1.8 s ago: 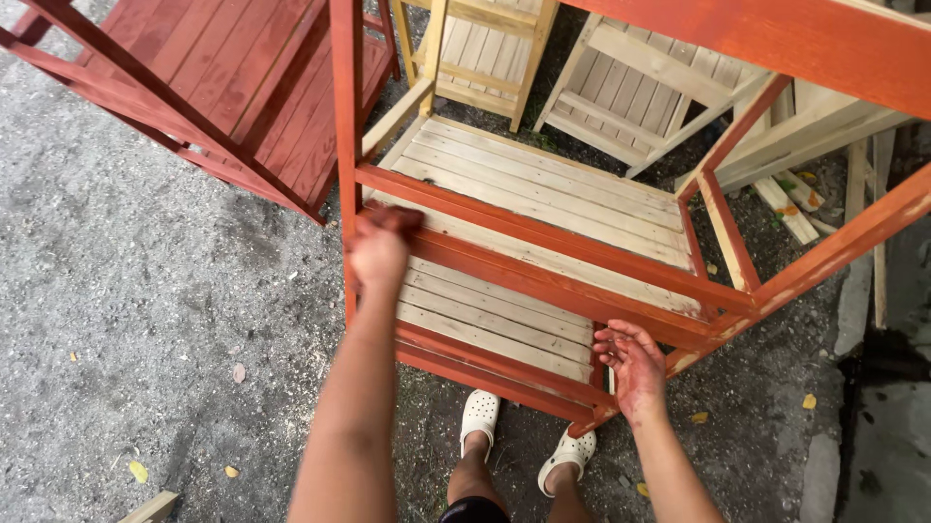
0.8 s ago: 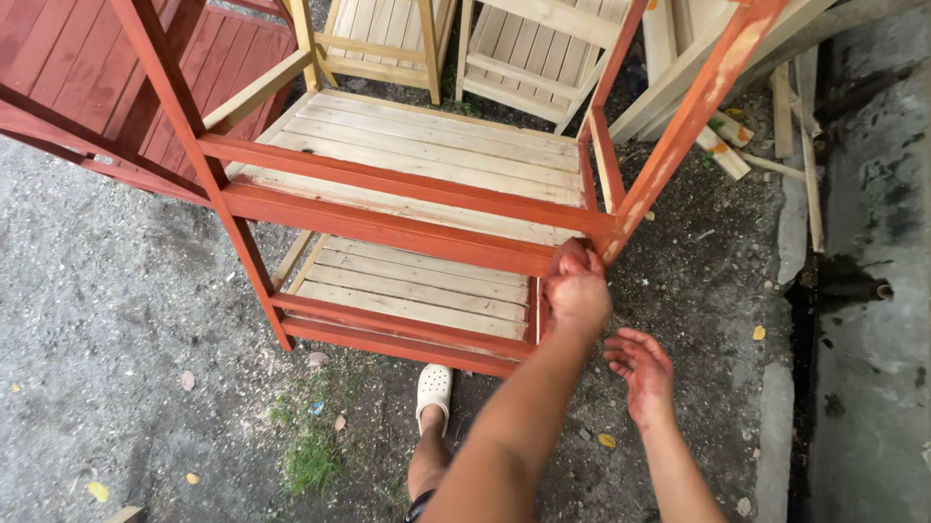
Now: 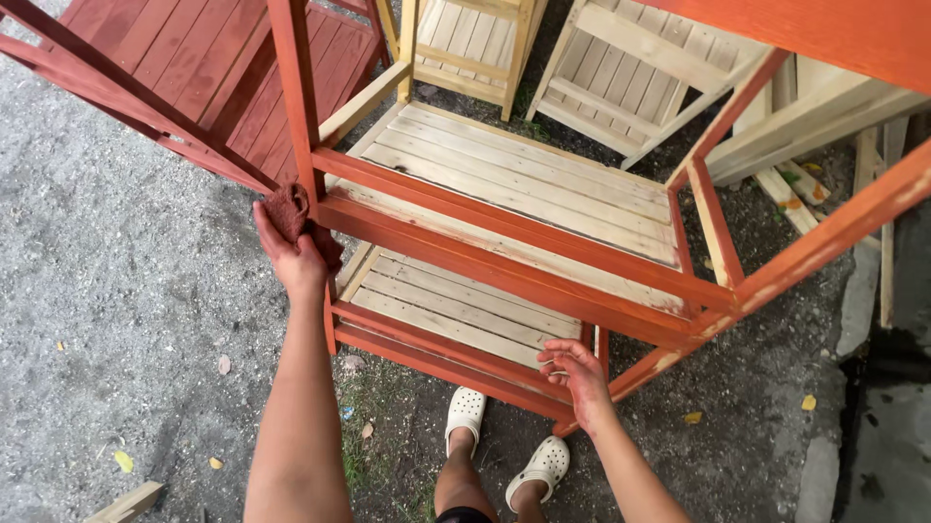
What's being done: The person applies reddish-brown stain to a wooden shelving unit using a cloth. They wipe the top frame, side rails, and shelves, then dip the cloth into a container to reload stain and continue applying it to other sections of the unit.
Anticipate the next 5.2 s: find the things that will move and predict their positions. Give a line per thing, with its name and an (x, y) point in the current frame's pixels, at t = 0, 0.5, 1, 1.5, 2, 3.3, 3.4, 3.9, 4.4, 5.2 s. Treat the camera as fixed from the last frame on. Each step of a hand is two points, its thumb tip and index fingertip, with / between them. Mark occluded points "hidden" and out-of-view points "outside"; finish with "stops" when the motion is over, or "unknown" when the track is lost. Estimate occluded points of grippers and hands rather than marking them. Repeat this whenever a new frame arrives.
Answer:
reddish-brown stained cloth: (295, 218) (531, 283) (378, 234) (449, 252) (617, 300) (655, 475) (642, 471) (601, 437) (674, 285) (860, 147)
left hand: (300, 237)/(252, 197) (537, 303)/(523, 269) (376, 230)/(362, 211) (455, 251)/(420, 234) (626, 318)/(606, 288) (666, 453)/(658, 428) (645, 447)/(647, 429) (601, 420)/(591, 396) (681, 301)/(666, 274) (849, 170)/(880, 123)
right hand: (558, 354)/(549, 347) (583, 340)/(576, 332) (572, 351)/(565, 343) (650, 393)/(640, 381) (698, 429)/(686, 412) (712, 437)/(703, 422) (709, 438)/(700, 424) (676, 390)/(658, 385) (819, 277)/(790, 277) outside

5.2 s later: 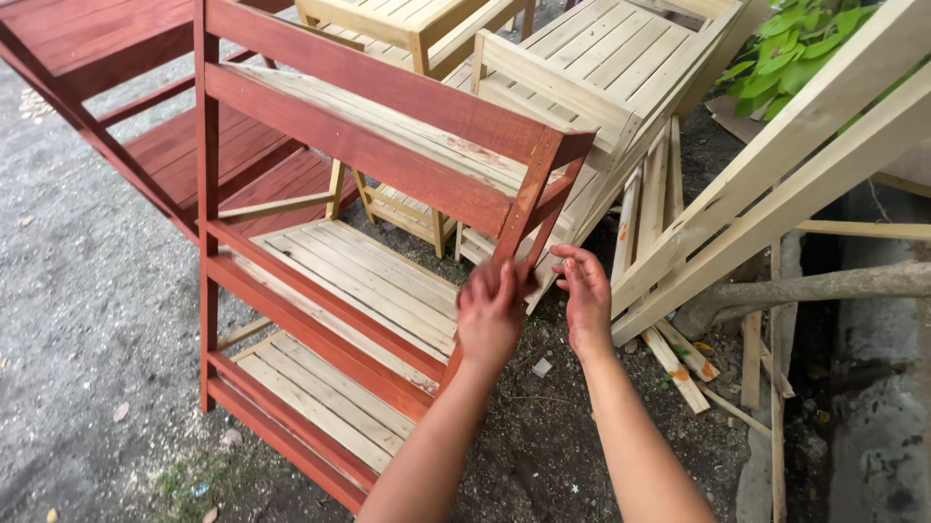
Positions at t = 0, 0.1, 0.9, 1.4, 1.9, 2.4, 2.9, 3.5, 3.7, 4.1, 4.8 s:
reddish-brown stained cloth: (508, 280) (489, 315) (553, 138) (526, 157) (505, 188) (511, 207) (452, 353) (478, 311) (448, 389) (439, 426) (432, 477)
left hand: (513, 298)/(507, 265) (495, 333)/(491, 302) (554, 165)/(537, 121) (536, 171)/(533, 139) (498, 153)/(490, 142) (518, 226)/(495, 194) (461, 361)/(436, 343) (492, 327)/(462, 303) (459, 396)/(436, 382) (441, 425)/(417, 421) (432, 484)/(407, 474)
right hand: (570, 261)/(560, 251) (568, 262)/(561, 249) (579, 205)/(588, 165) (586, 225)/(584, 195) (592, 231)/(587, 208) (568, 236)/(563, 217) (544, 277)/(538, 260) (523, 313)/(515, 304) (519, 339)/(513, 330) (521, 376)/(517, 367) (491, 434)/(486, 426)

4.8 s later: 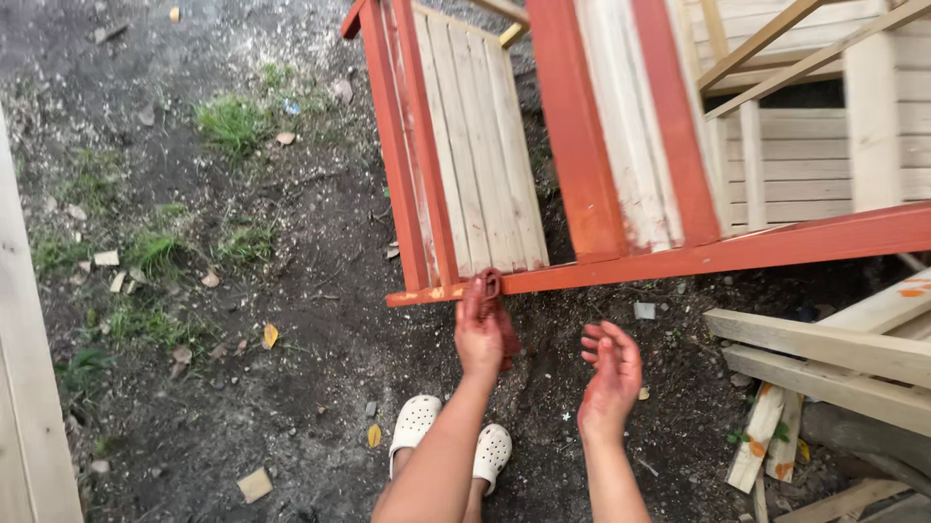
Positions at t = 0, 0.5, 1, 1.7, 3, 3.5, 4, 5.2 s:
reddish-brown stained cloth: (496, 305) (485, 312) (453, 336) (487, 322) (410, 353) (408, 337) (467, 338) (611, 262)
left hand: (490, 310)/(477, 279) (484, 295)/(468, 272) (444, 309)/(433, 297) (483, 312)/(476, 293) (397, 319)/(395, 309) (388, 300)/(384, 284) (446, 298)/(433, 283) (607, 286)/(620, 243)
right hand: (606, 340)/(605, 326) (569, 331)/(566, 318) (547, 320)/(543, 308) (566, 331)/(563, 321) (482, 355)/(482, 343) (498, 369)/(497, 357) (515, 357)/(514, 343) (684, 369)/(685, 349)

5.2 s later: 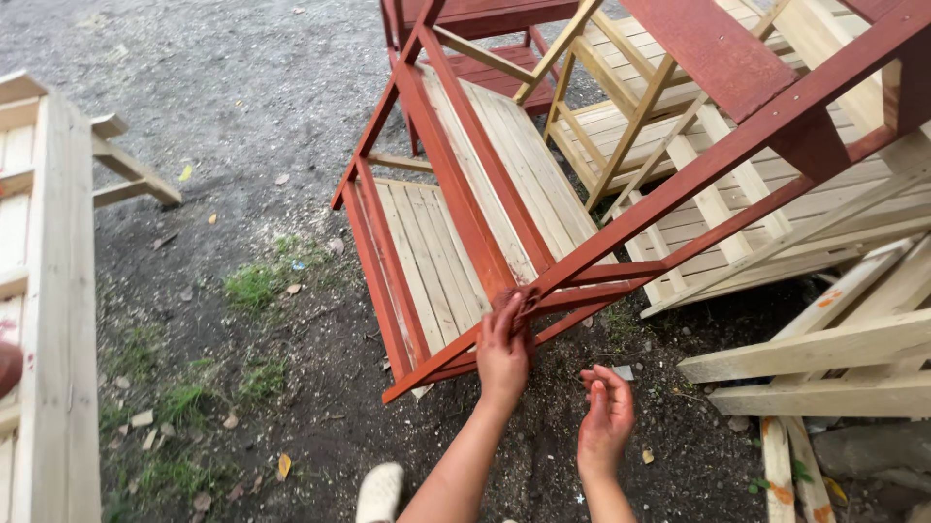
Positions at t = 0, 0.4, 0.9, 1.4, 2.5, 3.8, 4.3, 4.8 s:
reddish-brown stained cloth: (519, 312) (517, 303) (446, 153) (516, 299) (436, 131) (489, 346) (448, 281) (496, 186)
left hand: (523, 330)/(520, 298) (512, 318)/(515, 288) (440, 159)/(446, 140) (521, 321)/(533, 307) (427, 132)/(442, 132) (504, 340)/(533, 322) (471, 251)/(495, 249) (505, 162)/(531, 137)
right hand: (599, 382)/(598, 368) (557, 365)/(559, 354) (531, 394)/(537, 386) (539, 405)/(540, 394) (488, 275)/(492, 273) (517, 389)/(520, 381) (540, 334)/(544, 328) (555, 251)/(562, 251)

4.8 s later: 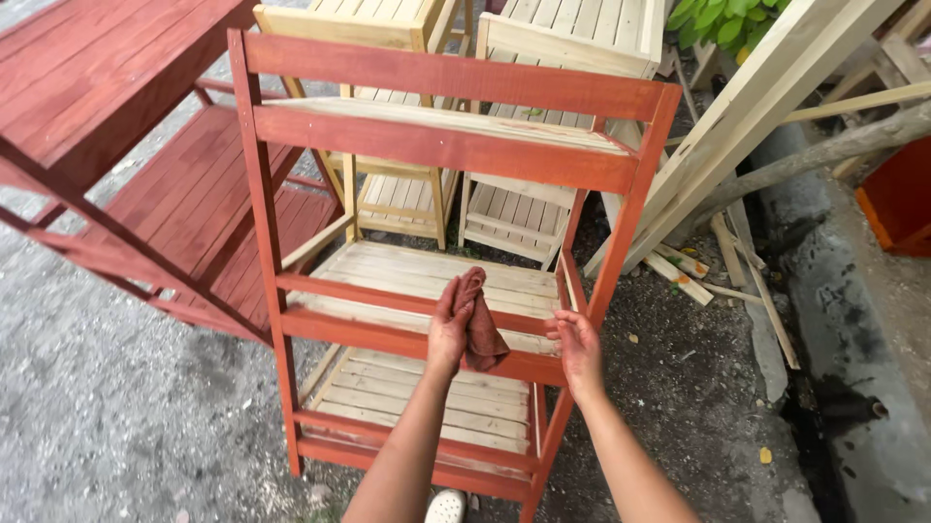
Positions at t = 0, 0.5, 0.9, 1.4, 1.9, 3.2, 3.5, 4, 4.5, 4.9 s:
reddish-brown stained cloth: (479, 323) (293, 150) (412, 147) (598, 179) (555, 174) (493, 166) (652, 197) (599, 76) (293, 18) (291, 16)
left hand: (469, 304)/(459, 272) (287, 136)/(263, 104) (425, 152)/(398, 126) (622, 202)/(612, 162) (555, 203)/(561, 162) (502, 192)/(501, 150) (653, 216)/(679, 194) (592, 105)/(637, 70) (302, 35)/outside (320, 40)/outside
right hand: (561, 320)/(555, 314) (547, 282)/(542, 276) (572, 278)/(568, 269) (647, 263)/(643, 253) (634, 253)/(633, 243) (579, 264)/(579, 253) (662, 294)/(665, 284) (627, 267)/(626, 257) (548, 245)/(543, 239) (560, 263)/(556, 257)

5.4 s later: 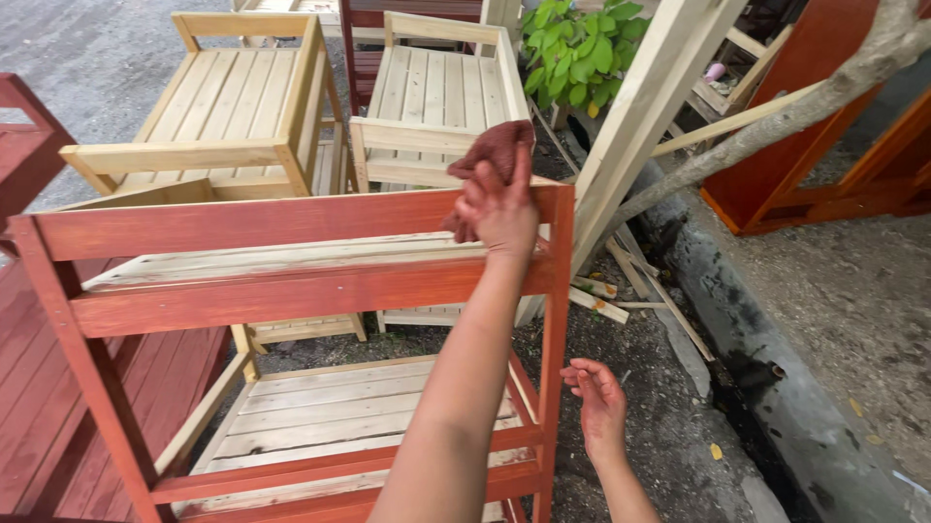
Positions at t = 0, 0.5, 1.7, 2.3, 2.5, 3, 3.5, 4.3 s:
reddish-brown stained cloth: (492, 160) (560, 172) outside outside outside outside outside outside
left hand: (512, 189)/(519, 145) (571, 200)/(593, 167) outside outside outside outside outside outside
right hand: (581, 371)/(574, 364) (610, 368)/(601, 360) (420, 341)/(415, 333) (454, 231)/(415, 239) (454, 225)/(401, 212) (451, 231)/(391, 210) (453, 277)/(372, 251) (460, 433)/(395, 373)

